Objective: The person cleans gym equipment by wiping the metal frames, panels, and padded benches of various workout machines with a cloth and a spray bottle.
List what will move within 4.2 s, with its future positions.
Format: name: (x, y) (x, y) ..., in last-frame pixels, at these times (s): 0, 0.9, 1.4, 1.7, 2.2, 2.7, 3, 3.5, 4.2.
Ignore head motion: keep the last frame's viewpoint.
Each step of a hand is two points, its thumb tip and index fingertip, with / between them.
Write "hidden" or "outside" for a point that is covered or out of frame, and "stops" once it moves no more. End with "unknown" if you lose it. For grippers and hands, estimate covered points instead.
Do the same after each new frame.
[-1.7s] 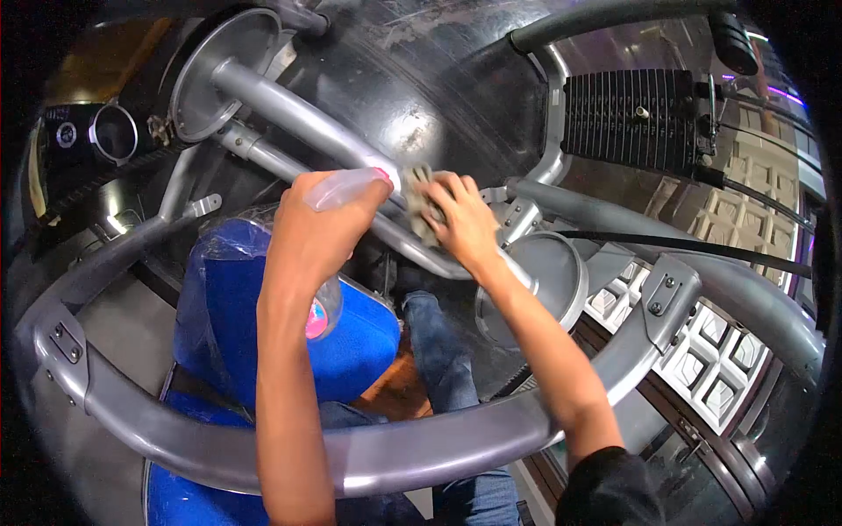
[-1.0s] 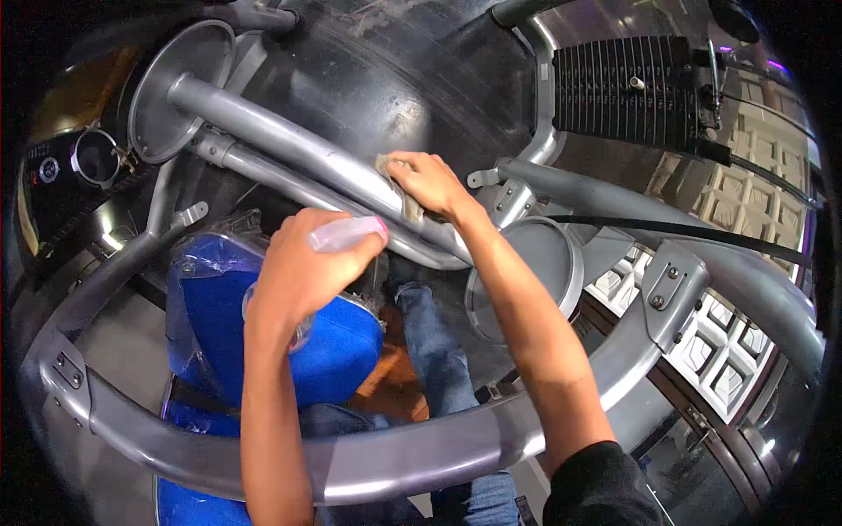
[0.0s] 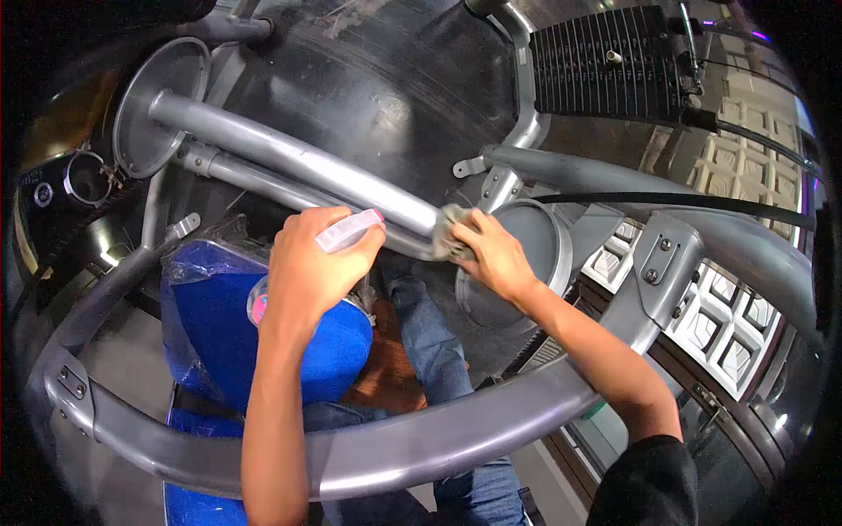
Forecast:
clear spray bottle with pink nozzle: (305, 267) (303, 274) (319, 278) (331, 282) (343, 286) (332, 284) (328, 282) (334, 283) (427, 314)
beige cleaning cloth: (453, 234) (432, 236) (471, 233) (431, 206) (482, 245) (482, 260) (428, 215) (442, 228) (519, 199)
left hand: (375, 227)/(354, 233) (381, 235)/(364, 238) (396, 244)/(369, 251) (413, 254)/(383, 261) (420, 262)/(394, 259) (411, 252)/(385, 259) (405, 251)/(379, 255) (414, 253)/(387, 257) (479, 291)/(459, 302)
right hand: (461, 257)/(451, 228) (439, 247)/(420, 237) (469, 221)/(473, 206) (418, 183)/(414, 168) (488, 252)/(483, 218) (486, 269)/(464, 266) (421, 242)/(408, 235) (455, 244)/(449, 218) (524, 191)/(516, 170)

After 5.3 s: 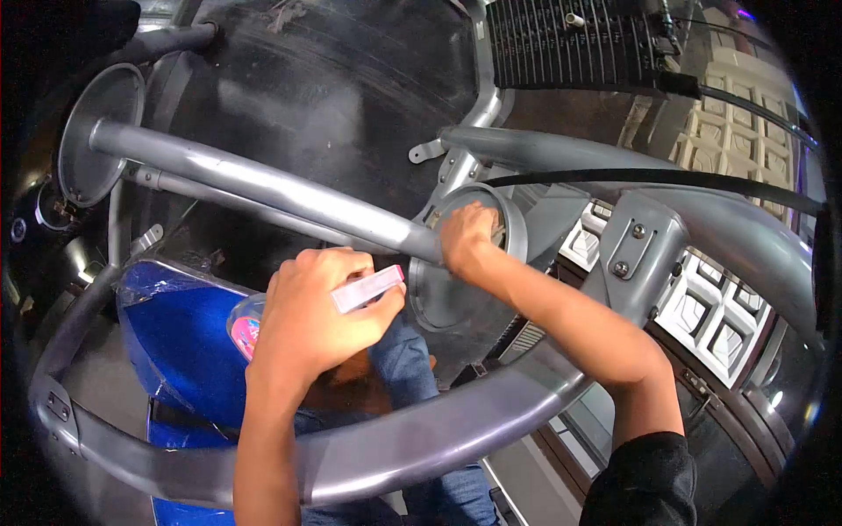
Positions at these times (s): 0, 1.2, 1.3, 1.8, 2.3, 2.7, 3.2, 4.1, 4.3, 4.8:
clear spray bottle with pink nozzle: (300, 312) (287, 305) (283, 305) (280, 307) (287, 309) (288, 310) (314, 316) (342, 336) (342, 332) (361, 337)
beige cleaning cloth: (492, 226) (492, 233) (496, 257) (440, 280) (450, 285) (457, 280) (475, 321) (478, 251) (486, 217) (490, 218)
left hand: (394, 286)/(359, 293) (377, 277)/(343, 284) (377, 276)/(344, 282) (378, 273)/(349, 279) (384, 277)/(353, 283) (391, 278)/(358, 287) (417, 299)/(380, 301) (440, 308)/(404, 314) (437, 310)/(396, 314) (458, 311)/(424, 307)
right hand: (461, 255)/(459, 230) (463, 252)/(466, 243) (461, 284)/(464, 274) (402, 289)/(406, 283) (408, 300)/(414, 290) (425, 307)/(424, 299) (492, 325)/(471, 325) (493, 256)/(513, 221) (490, 214)/(501, 186) (490, 230)/(507, 209)

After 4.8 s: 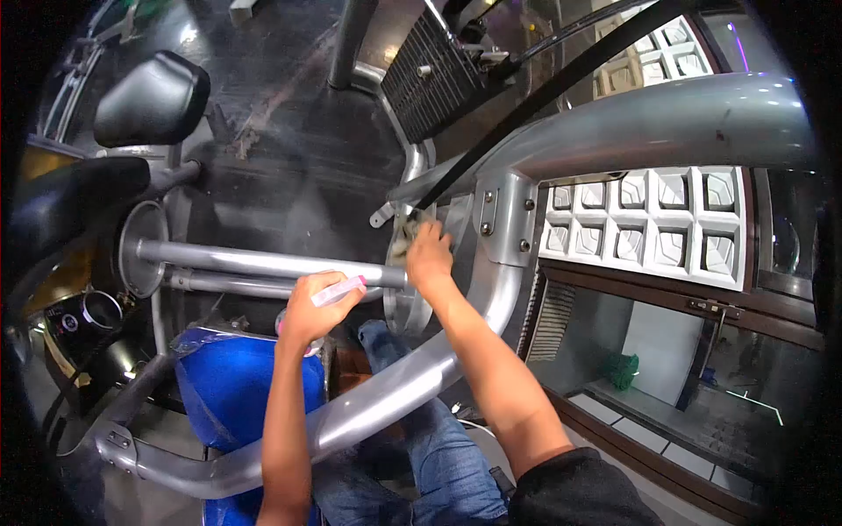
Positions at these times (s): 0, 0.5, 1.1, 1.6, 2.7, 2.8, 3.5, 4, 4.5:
clear spray bottle with pink nozzle: (313, 316) (256, 425) outside hidden hidden hidden hidden hidden hidden
beige cleaning cloth: (409, 241) (379, 317) (467, 435) hidden hidden hidden hidden hidden hidden
left hand: (362, 289)/(347, 295) (321, 379)/(298, 387) outside unknown
right hand: (412, 248)/(420, 230) (380, 312)/(396, 301) (488, 379)/(420, 366) unknown

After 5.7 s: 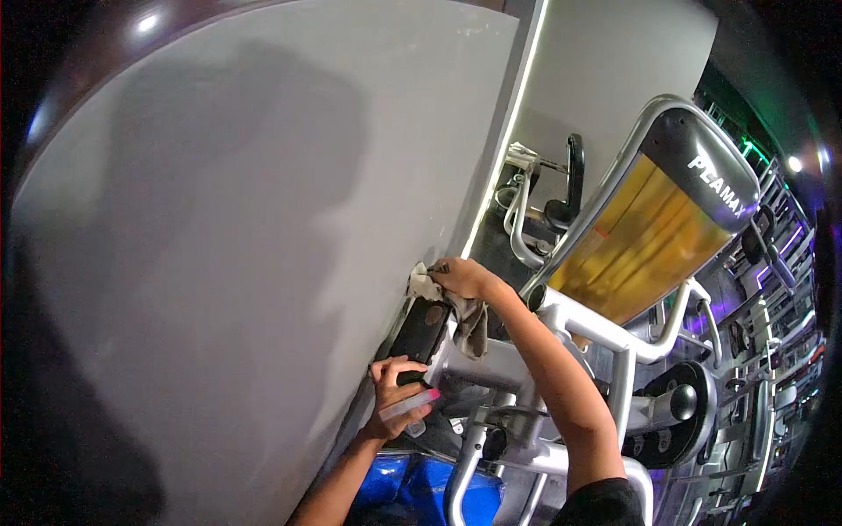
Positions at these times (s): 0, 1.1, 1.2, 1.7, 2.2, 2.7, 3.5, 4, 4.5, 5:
clear spray bottle with pink nozzle: (412, 413) (411, 415) (410, 416) (398, 421) (391, 467) outside outside outside hidden hidden
beige cleaning cloth: (451, 302) (473, 309) (468, 301) (450, 352) (428, 466) outside outside outside outside hidden
left hand: (432, 406)/(428, 393) (431, 407)/(427, 393) (431, 407)/(428, 394) (408, 413)/(416, 402) (409, 458)/(407, 448) (472, 525)/(473, 518) outside outside unknown
right hand: (434, 275)/(436, 270) (461, 298)/(464, 297) (467, 297)/(471, 297) (449, 364)/(451, 347) (435, 469)/(447, 450) outside outside outside outside unknown

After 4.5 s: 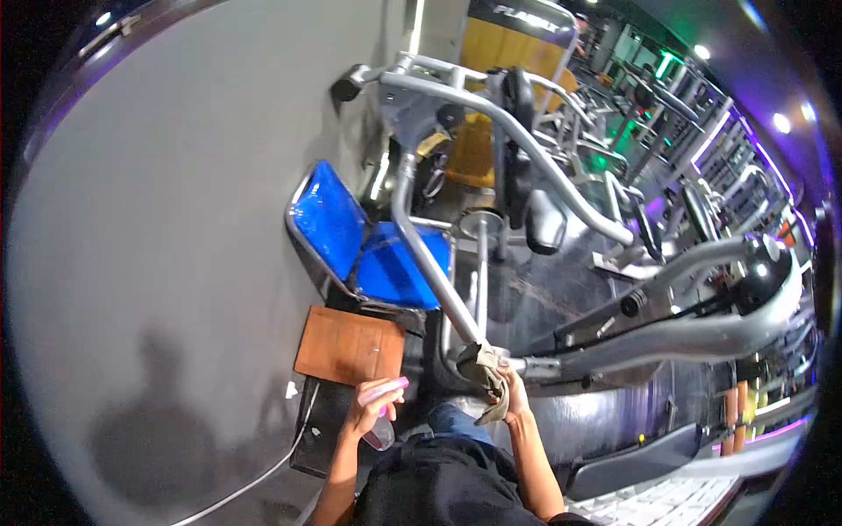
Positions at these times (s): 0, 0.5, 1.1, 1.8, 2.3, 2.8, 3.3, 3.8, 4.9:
clear spray bottle with pink nozzle: (379, 416) (507, 425) (558, 408) (545, 422) (542, 412) (572, 403) (582, 398) (587, 397) (594, 402)
beige cleaning cloth: (484, 376) (567, 419) (599, 429) (584, 389) (548, 386) (540, 388) (570, 392) (596, 392) (599, 392)
left hand: (398, 385)/(404, 388) (533, 407)/(530, 405) (579, 389)/(568, 392) (560, 395)/(555, 395) (555, 383)/(551, 385) (583, 393)/(574, 392) (590, 392)/(593, 380) (597, 388)/(596, 380) (607, 393)/(599, 382)
right hand: (499, 364)/(486, 363) (583, 411)/(574, 399) (607, 424)/(599, 417) (580, 393)/(591, 384) (561, 385)/(556, 383) (553, 382)/(551, 374) (580, 388)/(576, 390) (597, 387)/(600, 390) (603, 388)/(603, 392)

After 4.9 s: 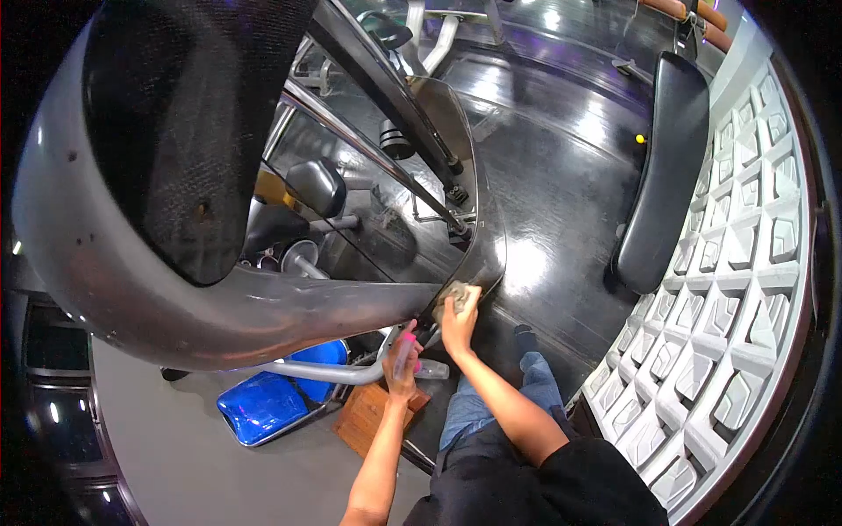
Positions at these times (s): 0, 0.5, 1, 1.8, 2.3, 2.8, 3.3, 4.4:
clear spray bottle with pink nozzle: (420, 366) (446, 336) (449, 325) (451, 323) (452, 319) (453, 316) (451, 321) (447, 326)
beige cleaning cloth: (455, 299) (477, 275) (479, 286) (489, 279) (451, 328) (498, 239) (492, 270) (479, 274)
left hand: (415, 346)/(415, 323) (455, 322)/(452, 314) (455, 311)/(456, 305) (455, 322)/(450, 310) (455, 318)/(447, 306) (455, 310)/(450, 299) stops
right hand: (452, 291)/(463, 285) (479, 267)/(486, 267) (483, 273)/(488, 278) (493, 266)/(497, 269) (461, 313)/(456, 313) (500, 226)/(504, 228) (495, 253)/(502, 253) (482, 249)/(490, 250)

